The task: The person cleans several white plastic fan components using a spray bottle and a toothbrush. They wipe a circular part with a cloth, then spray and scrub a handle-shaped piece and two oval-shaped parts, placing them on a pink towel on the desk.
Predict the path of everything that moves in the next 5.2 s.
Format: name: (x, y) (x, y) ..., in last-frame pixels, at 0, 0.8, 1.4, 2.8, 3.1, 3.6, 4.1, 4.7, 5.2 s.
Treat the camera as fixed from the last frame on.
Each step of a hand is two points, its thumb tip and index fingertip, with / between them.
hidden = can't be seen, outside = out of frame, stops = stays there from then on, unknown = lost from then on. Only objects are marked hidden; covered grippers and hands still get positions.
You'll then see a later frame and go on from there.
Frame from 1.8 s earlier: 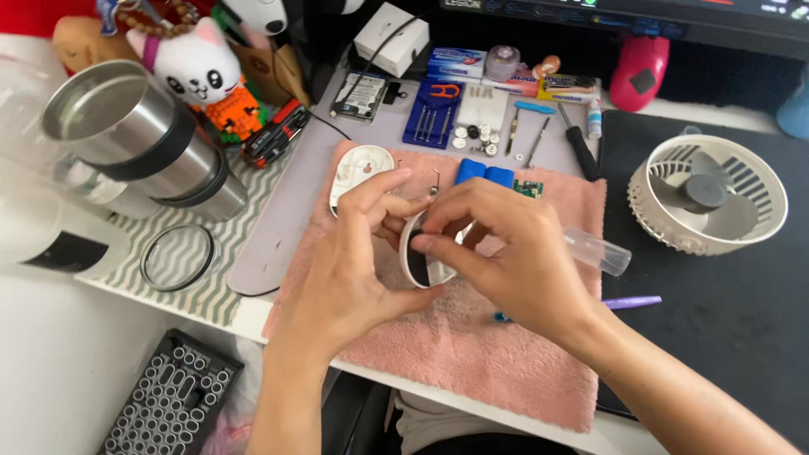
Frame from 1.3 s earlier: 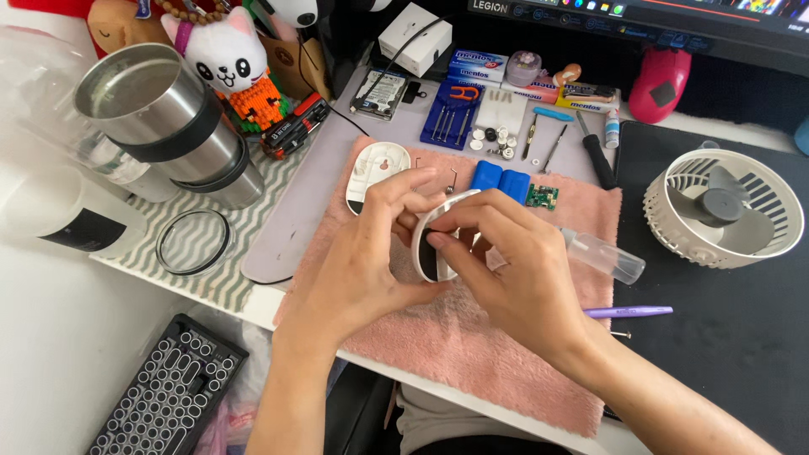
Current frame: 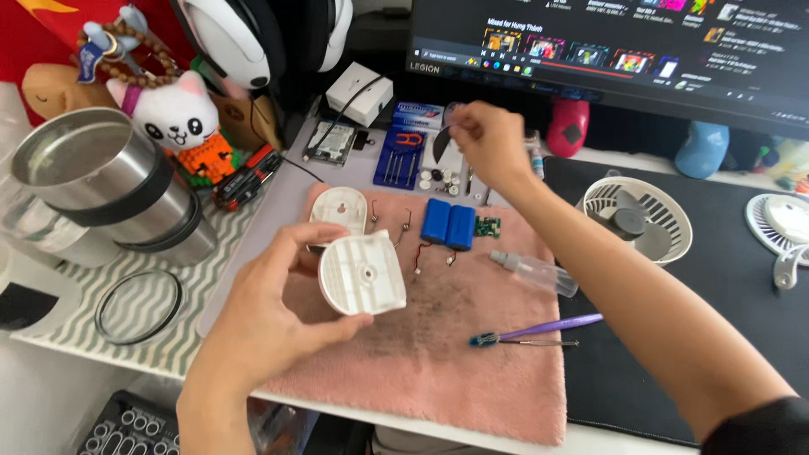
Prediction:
white oval fan plate with round hole and hinge tabs: (362, 273) (364, 297) (349, 305) (357, 310) stops
white oval fan plate with keyhole slot: (339, 211) (339, 211) (339, 211) (318, 227) (304, 239) (299, 287) (320, 258) (342, 264) (336, 263)
black half-moon rubber pad: (441, 143) (422, 152) stops
black half-moon rubber pad: (323, 249) (323, 249) (323, 249) (334, 277) (353, 274) (376, 288) (372, 304) (365, 320) (371, 308)
left hand: (366, 326)/(341, 235) (354, 334)/(348, 258) (322, 327)/(317, 259) (246, 214)/(321, 201) (240, 254)/(309, 191) (259, 352)/(276, 219) (246, 277)/(331, 207) (276, 250)/(371, 227) (278, 295)/(353, 228)
right hand: (456, 129)/(453, 122) (439, 139)/(434, 132) (372, 210)/(360, 203) (365, 209)/(345, 206) (376, 239)/(363, 219) (389, 277)/(376, 251) (400, 285)/(388, 268) (391, 317)/(399, 303) (379, 300)/(396, 294)

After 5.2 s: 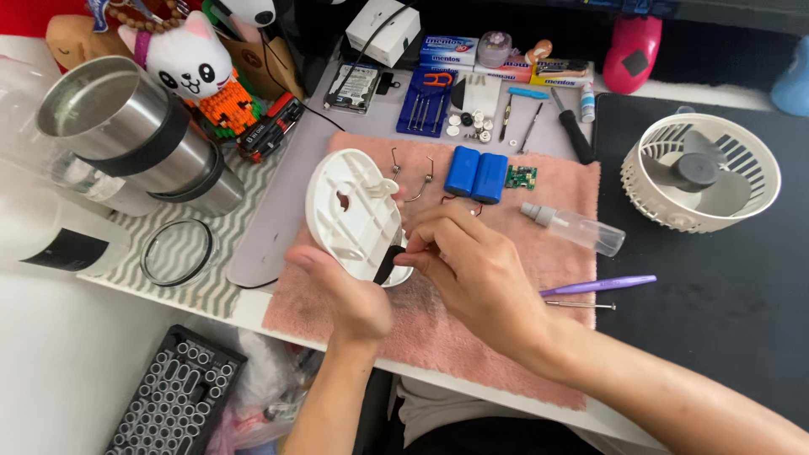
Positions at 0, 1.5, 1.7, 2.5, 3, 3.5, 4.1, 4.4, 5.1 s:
white oval fan plate with round hole and hinge tabs: (387, 265) (387, 265) (387, 265) (387, 265) (411, 288) (414, 282) (448, 285) (444, 296) (432, 315)
white oval fan plate with keyhole slot: (355, 216) (321, 180) (323, 181) (317, 177) (333, 193) (347, 218) stops
black half-moon rubber pad: (388, 264) (487, 86) stops
purple toothbrush: (582, 288) (582, 288) (582, 288) (582, 288) (582, 288) (582, 288) (557, 292) (570, 285) (481, 299)
left hand: (290, 248)/(373, 179) (299, 161)/(304, 157) (306, 164)/(302, 153) (299, 170)/(297, 150) (295, 162)/(309, 157) (329, 187)/(333, 206) (443, 264)/(418, 274) (430, 274)/(451, 246) (387, 278)/(448, 245)
right hand: (399, 256)/(416, 251) (481, 96)/(470, 71) (488, 90)/(478, 67) (399, 318)/(387, 250) (435, 308)/(344, 257) (564, 278)/(527, 255) (599, 301)/(570, 293) (619, 305)/(580, 281) (487, 307)/(482, 298)

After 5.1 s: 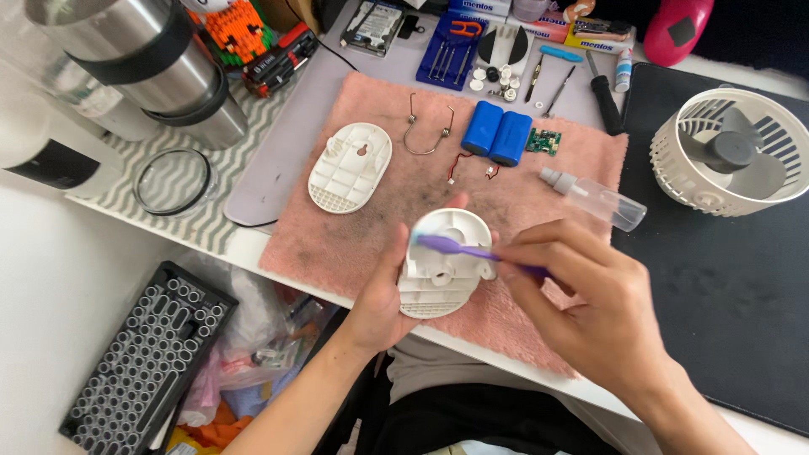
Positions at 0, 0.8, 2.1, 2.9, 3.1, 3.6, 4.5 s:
white oval fan plate with round hole and hinge tabs: (444, 264) (446, 266) (469, 262) (487, 280) (484, 281) (488, 277) (424, 226)
purple toothbrush: (493, 257) (515, 226) (549, 243) (559, 217) (564, 182) (563, 188) (463, 252)
left hand: (398, 222)/(464, 197) (412, 223)/(473, 204) (443, 255)/(475, 211) (480, 286)/(486, 224) (477, 290)/(488, 236) (474, 274)/(496, 242) (360, 199)/(433, 177)
right hand: (504, 261)/(500, 251) (531, 230)/(524, 229) (564, 249)/(551, 243) (556, 224)/(550, 230) (556, 200)/(555, 205) (561, 204)/(549, 207) (467, 260)/(467, 255)

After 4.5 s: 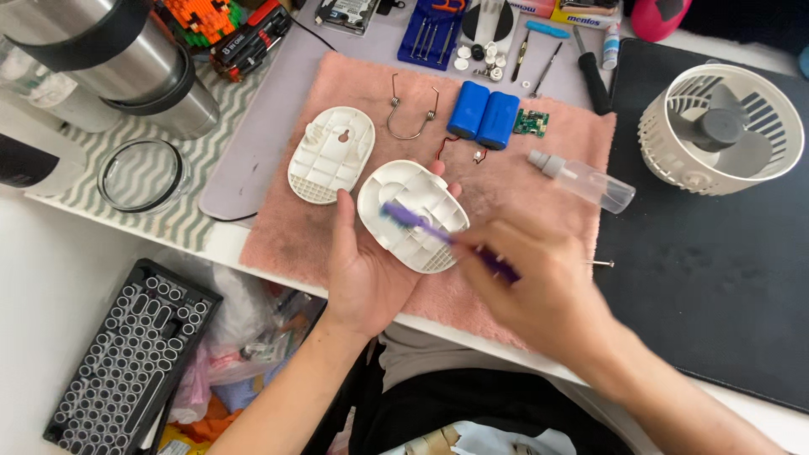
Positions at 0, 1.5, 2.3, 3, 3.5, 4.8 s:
white oval fan plate with round hole and hinge tabs: (413, 216) (422, 219) (427, 227) (436, 234) (450, 264) (386, 229)
purple toothbrush: (455, 241) (459, 241) (476, 246) (479, 248) (531, 217) (430, 257)
left hand: (344, 189)/(421, 163) (342, 191)/(409, 172) (357, 198)/(414, 172) (378, 202)/(421, 170) (420, 226)/(469, 220) (314, 199)/(393, 167)
right hand: (460, 250)/(459, 245) (473, 255)/(467, 248) (486, 260)/(480, 258) (487, 247)/(486, 246) (545, 209)/(508, 213) (435, 270)/(443, 274)

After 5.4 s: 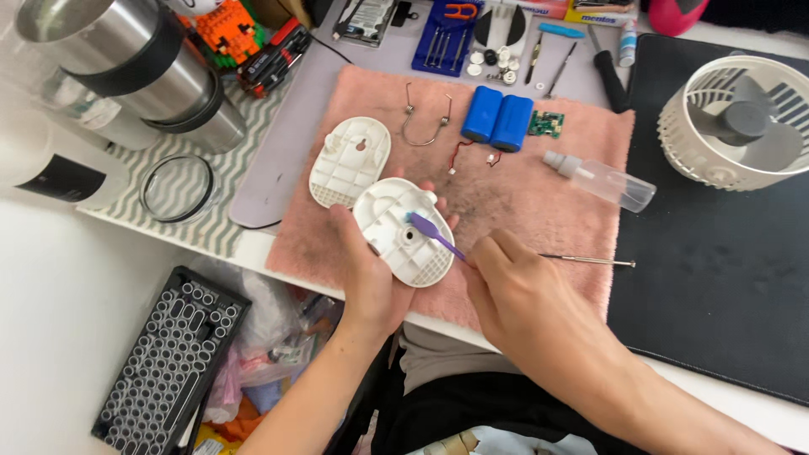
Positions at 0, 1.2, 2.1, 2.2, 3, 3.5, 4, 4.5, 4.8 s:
white oval fan plate with round hole and hinge tabs: (403, 231) (396, 222) (399, 225) (398, 226) (373, 228) (372, 227) (371, 225) (374, 228) (364, 227)
purple toothbrush: (461, 257) (452, 270) (460, 274) (475, 249) (475, 272) (468, 274) (477, 256) (470, 272) (465, 276)
left hand: (330, 208)/(400, 177) (317, 216)/(376, 160) (322, 216)/(384, 161) (322, 217)/(382, 162) (292, 221)/(349, 157) (289, 223)/(348, 155) (287, 219)/(347, 155) (285, 221)/(353, 160) (273, 221)/(361, 163)
right hand: (461, 270)/(472, 275) (470, 291)/(471, 288) (485, 271)/(477, 269) (486, 266)/(482, 268) (480, 284)/(484, 289) (471, 289)/(477, 298) (478, 273)/(482, 278) (476, 277)/(482, 282) (474, 281)/(479, 287)

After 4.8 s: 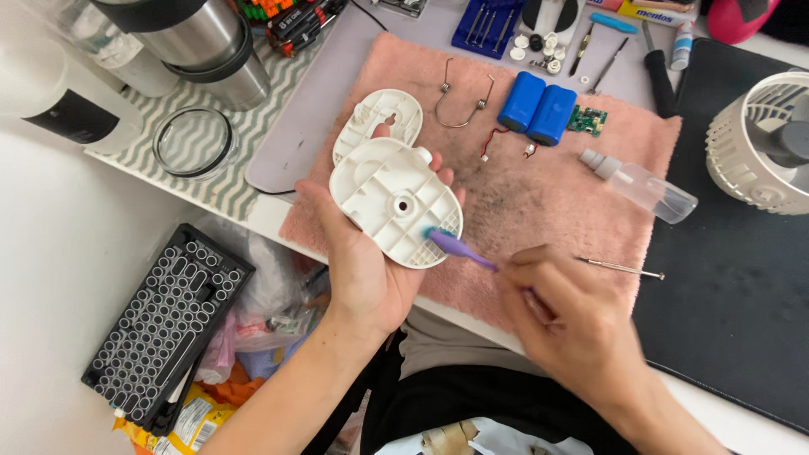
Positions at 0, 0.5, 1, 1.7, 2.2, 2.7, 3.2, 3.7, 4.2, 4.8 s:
white oval fan plate with round hole and hinge tabs: (396, 202) (389, 195) (390, 197) (393, 198) (360, 160) (257, 138) (304, 155) (359, 168) stops
white oval fan plate with keyhole slot: (377, 121) (377, 121) (377, 121) (377, 121) (377, 121) (377, 121) (417, 133) (552, 229) (521, 297) (520, 297)
purple toothbrush: (496, 267) (497, 242) (471, 266) (552, 233) (669, 250) (450, 155) (428, 84) (612, 172) (681, 281) (694, 245)
left hand: (300, 184)/(399, 133) (287, 181)/(377, 115) (291, 185)/(375, 120) (314, 171)/(403, 118) (316, 109)/(382, 116) (244, 107)/(243, 89) (280, 148)/(275, 103) (449, 173)/(452, 149) (530, 234)/(598, 234) (529, 227)/(592, 289)
right hand: (505, 272)/(510, 279) (501, 250)/(507, 260) (481, 280)/(484, 290) (567, 241)/(569, 249) (672, 261)/(679, 264) (451, 174)/(462, 159) (431, 123)/(435, 100) (595, 217)/(607, 189) (673, 288)/(681, 285) (647, 248)/(663, 243)

